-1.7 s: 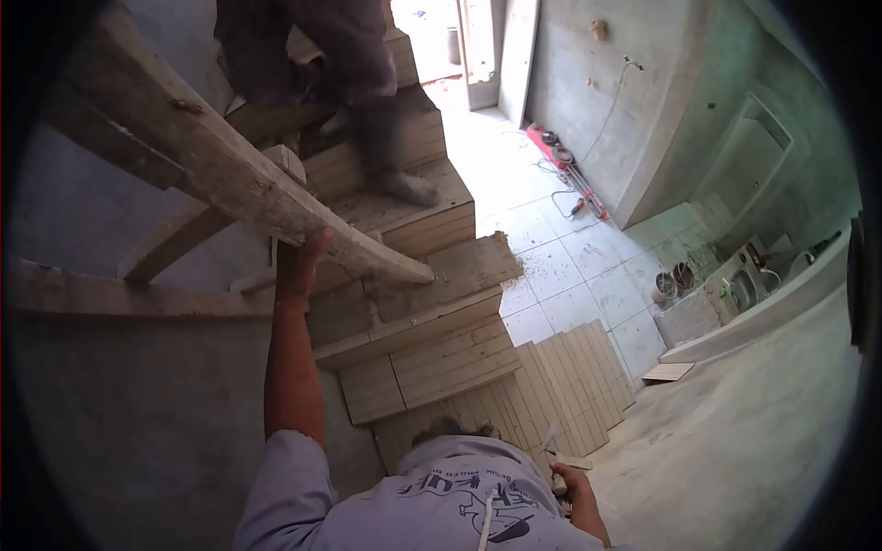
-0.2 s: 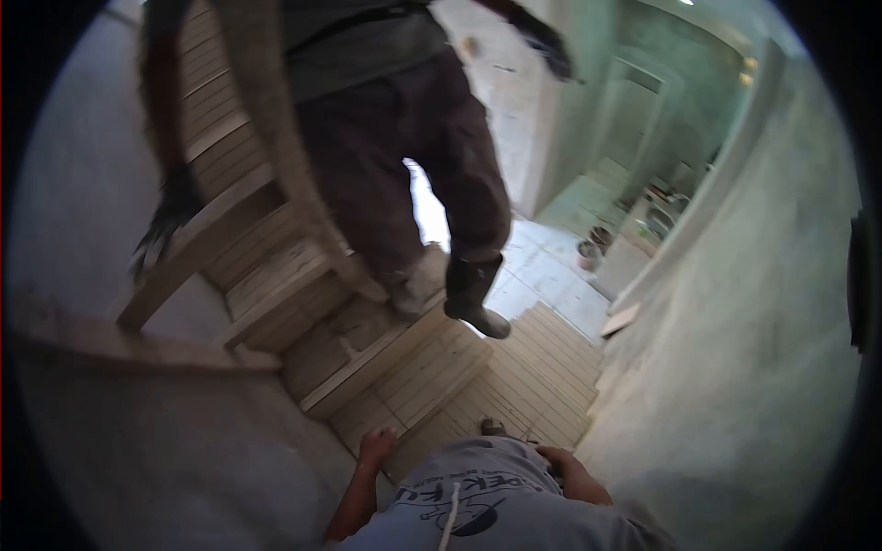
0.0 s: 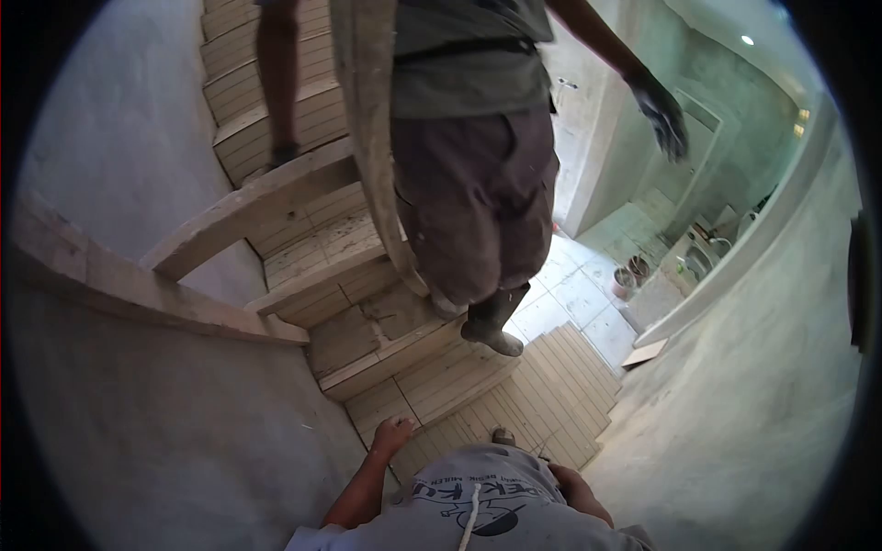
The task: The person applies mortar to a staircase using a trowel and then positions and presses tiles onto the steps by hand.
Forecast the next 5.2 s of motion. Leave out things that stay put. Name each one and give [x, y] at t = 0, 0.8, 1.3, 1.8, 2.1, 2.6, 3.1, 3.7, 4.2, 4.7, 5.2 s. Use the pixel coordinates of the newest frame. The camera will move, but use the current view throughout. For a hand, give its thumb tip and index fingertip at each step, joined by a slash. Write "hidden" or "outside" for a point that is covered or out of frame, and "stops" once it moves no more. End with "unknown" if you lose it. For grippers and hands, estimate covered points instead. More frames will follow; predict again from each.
trowel with wooden handle: hidden [545, 451] [548, 447] [550, 444] [549, 423] [514, 341] [483, 329] [444, 343] [433, 358] [432, 198] [393, 137]
metal hatchet: hidden hidden hidden [563, 487] [567, 416] [546, 320] [556, 296] [546, 192] [479, 133] [522, 129] [454, 120]
left hand: [409, 421]/[408, 424] [406, 424]/[406, 426] [409, 424]/[409, 426] [421, 407]/[424, 416] [470, 398]/[473, 410] [553, 345]/[554, 367] [514, 343]/[513, 345] [476, 361]/[466, 365] [465, 370]/[454, 379] [467, 213]/[459, 217] [379, 107]/[381, 112]
right hand: [542, 468]/[541, 472] [539, 486]/[543, 484] [547, 481]/[544, 484] [553, 462]/[551, 470] [545, 441]/[554, 445] [552, 362]/[557, 351] [566, 312]/[556, 292] [554, 229]/[552, 226] [479, 169]/[479, 163] [513, 164]/[512, 157] [449, 148]/[451, 143]

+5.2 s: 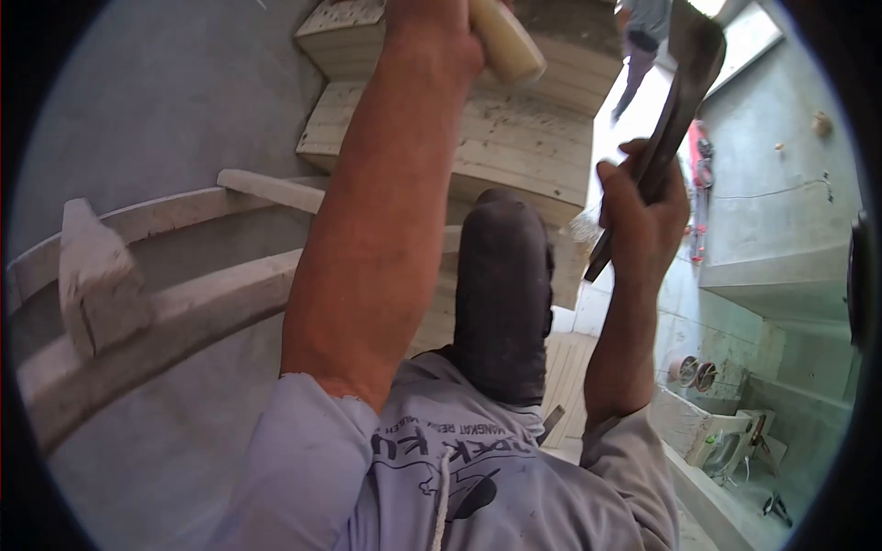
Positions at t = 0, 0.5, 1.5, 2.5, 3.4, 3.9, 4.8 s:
trowel with wooden handle: [499, 39] outside outside stops
metal hatchet: [675, 117] outside outside outside stops
left hand: outside outside outside/[367, 6] outside/[359, 4] unknown
right hand: [604, 167]/[621, 156] outside outside outside stops

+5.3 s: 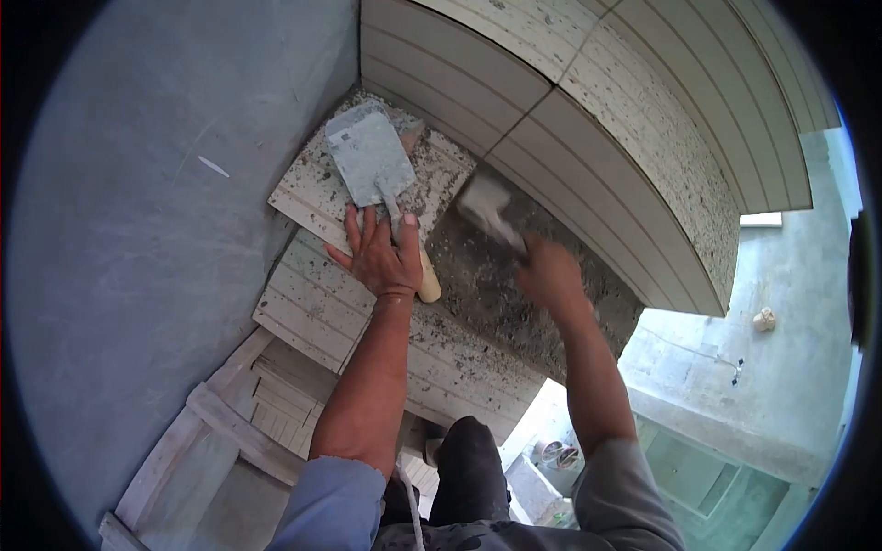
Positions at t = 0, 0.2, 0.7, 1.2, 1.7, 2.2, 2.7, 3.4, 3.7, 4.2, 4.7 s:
metal hatchet: [499, 226] [509, 228] [505, 234] [510, 217] [531, 178] [532, 200] [543, 212] [564, 225] [555, 213] [532, 198] [513, 230]
right hand: [531, 279]/[533, 257] [538, 266]/[534, 251] [531, 277]/[530, 261] [529, 261]/[532, 248] [545, 221]/[565, 209] [551, 235]/[565, 221] [557, 244]/[573, 236] [576, 257]/[590, 249] [564, 249]/[579, 235] [524, 233]/[543, 231] [495, 248]/[496, 251]

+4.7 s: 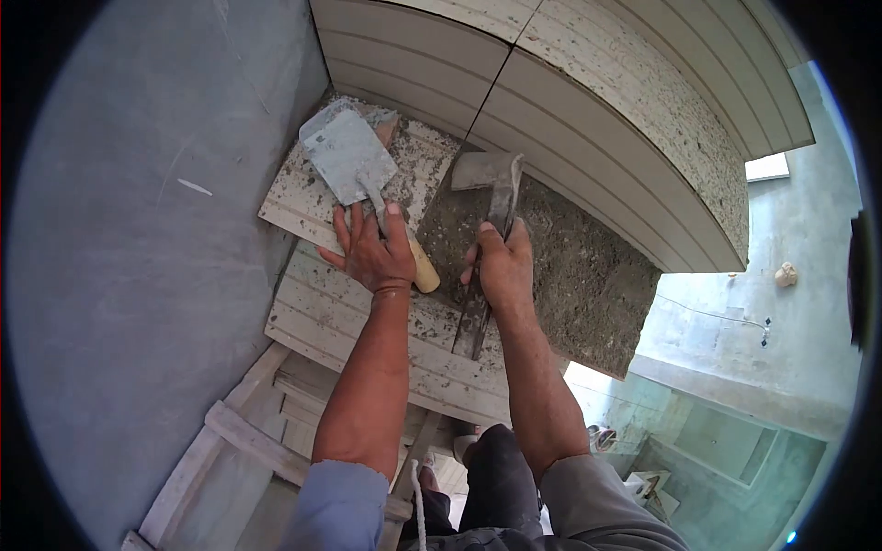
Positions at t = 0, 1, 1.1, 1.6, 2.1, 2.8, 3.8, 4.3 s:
metal hatchet: [502, 204] [499, 210] [505, 207] [506, 210] [513, 214] [505, 207] [522, 211] [488, 214]

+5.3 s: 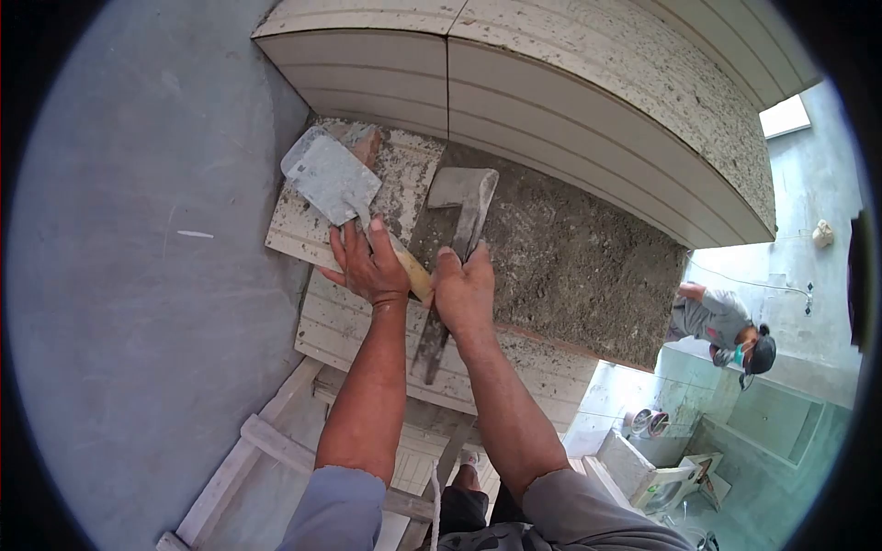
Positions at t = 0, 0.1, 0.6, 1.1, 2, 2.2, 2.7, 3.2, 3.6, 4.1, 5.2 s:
metal hatchet: [470, 223] [481, 221] [469, 217] [498, 213] [503, 202] [499, 200] [500, 193] [497, 200] [496, 193] [489, 200] [496, 218]
right hand: [452, 247]/[459, 248] [456, 252]/[464, 252] [455, 242]/[461, 241] [465, 244]/[467, 244] [466, 224]/[467, 228] [475, 223]/[475, 229] [482, 206]/[481, 215] [475, 215]/[473, 224] [477, 209]/[480, 221] [478, 219]/[476, 229] [480, 242]/[479, 249]

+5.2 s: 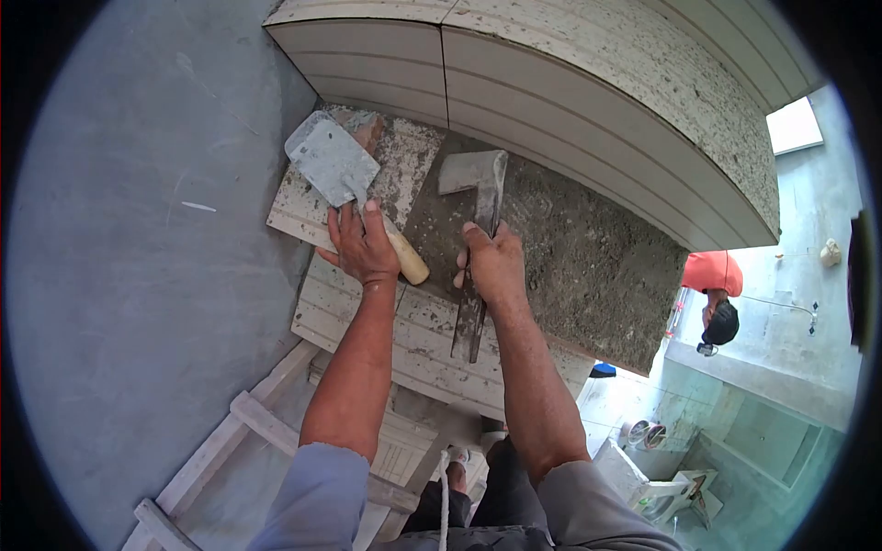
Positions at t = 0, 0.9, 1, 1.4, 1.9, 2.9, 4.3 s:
trowel with wooden handle: [351, 186] [333, 265] [333, 274] [348, 299] [369, 306] [363, 303] [477, 413]
metal hatchet: [488, 204] [458, 277] [451, 279] [476, 280] [436, 281] [428, 288] hidden
left hand: [377, 205]/[370, 201] [336, 271]/[346, 260] [331, 276]/[343, 264] [341, 306]/[360, 285] [354, 312]/[376, 289] [349, 316]/[380, 292] [459, 441]/[492, 431]
right hand: [471, 227]/[470, 234] [433, 302]/[436, 306] [436, 301]/[441, 303] [499, 314]/[517, 301] [462, 304]/[482, 286] [453, 316]/[478, 301] [478, 485]/[486, 471]

